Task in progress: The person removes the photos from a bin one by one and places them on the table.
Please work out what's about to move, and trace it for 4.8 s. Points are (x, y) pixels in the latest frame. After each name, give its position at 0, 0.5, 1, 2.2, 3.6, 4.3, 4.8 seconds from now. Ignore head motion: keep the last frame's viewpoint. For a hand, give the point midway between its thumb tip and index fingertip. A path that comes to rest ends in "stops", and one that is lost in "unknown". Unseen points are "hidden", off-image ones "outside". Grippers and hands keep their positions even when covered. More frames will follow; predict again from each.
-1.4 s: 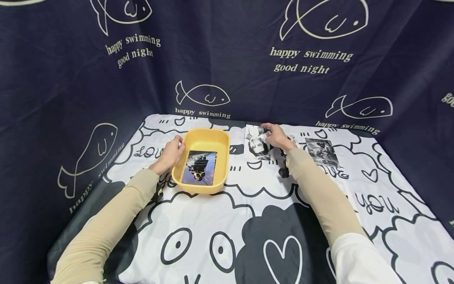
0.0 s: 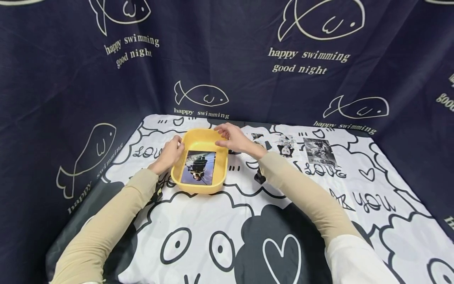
right hand: (219, 137) (209, 151) (212, 153) (211, 156) (213, 156) (209, 152) (209, 149)

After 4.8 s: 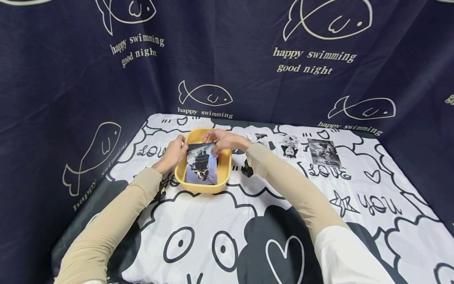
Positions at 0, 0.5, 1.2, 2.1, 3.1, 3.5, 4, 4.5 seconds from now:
blue-purple photo with dark figure: (201, 163) (208, 148) (237, 146) (257, 173) (255, 177) (255, 178) stops
right hand: (212, 148) (222, 133) (253, 132) (271, 157) (266, 164) (266, 165) (262, 166) (242, 167)

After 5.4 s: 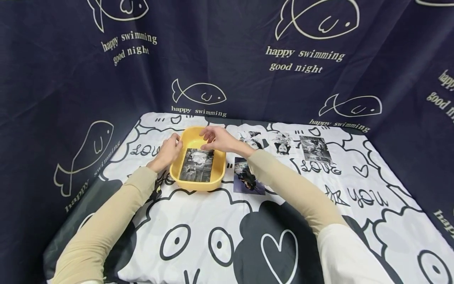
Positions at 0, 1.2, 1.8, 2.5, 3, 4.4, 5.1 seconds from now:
dark grayscale scene photo: (196, 165) (196, 164) (196, 164) (195, 161) (197, 161) (235, 134) (300, 139)
right hand: (204, 142) (206, 154) (210, 157) (206, 152) (206, 149) (248, 121) (313, 128)

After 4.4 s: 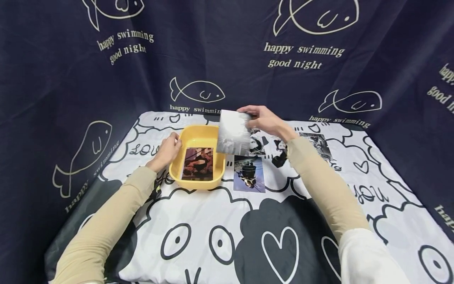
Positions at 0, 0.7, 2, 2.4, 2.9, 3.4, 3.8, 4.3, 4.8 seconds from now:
dark grayscale scene photo: (234, 133) (300, 137) (356, 149) (356, 148) (349, 154) stops
right hand: (247, 119) (313, 125) (363, 136) (367, 134) (358, 130) (343, 126) (348, 136) (330, 148) (299, 149)

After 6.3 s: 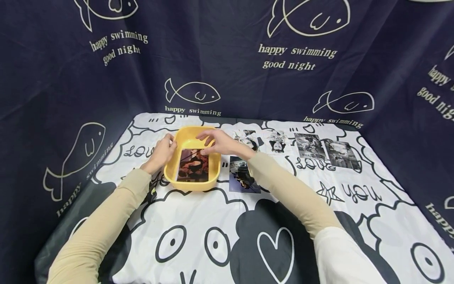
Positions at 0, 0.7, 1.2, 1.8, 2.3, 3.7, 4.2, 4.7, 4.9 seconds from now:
dark red photo: (193, 165) (193, 165) (192, 164) (191, 163) (192, 162) (191, 160) (197, 148) (220, 145) (235, 151)
right hand: (203, 146) (201, 155) (204, 159) (201, 157) (200, 150) (201, 143) (210, 132) (234, 130) (247, 134)

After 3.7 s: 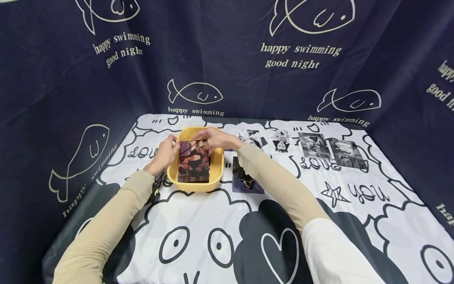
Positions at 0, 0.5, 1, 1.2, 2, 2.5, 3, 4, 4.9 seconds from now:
dark red photo: (194, 161) (199, 149) (222, 146) (237, 152) (280, 172) (283, 175) (281, 176) (276, 176) (276, 176)
right hand: (204, 143) (212, 133) (237, 130) (250, 134) (291, 156) (293, 161) (292, 161) (229, 138) (207, 152)

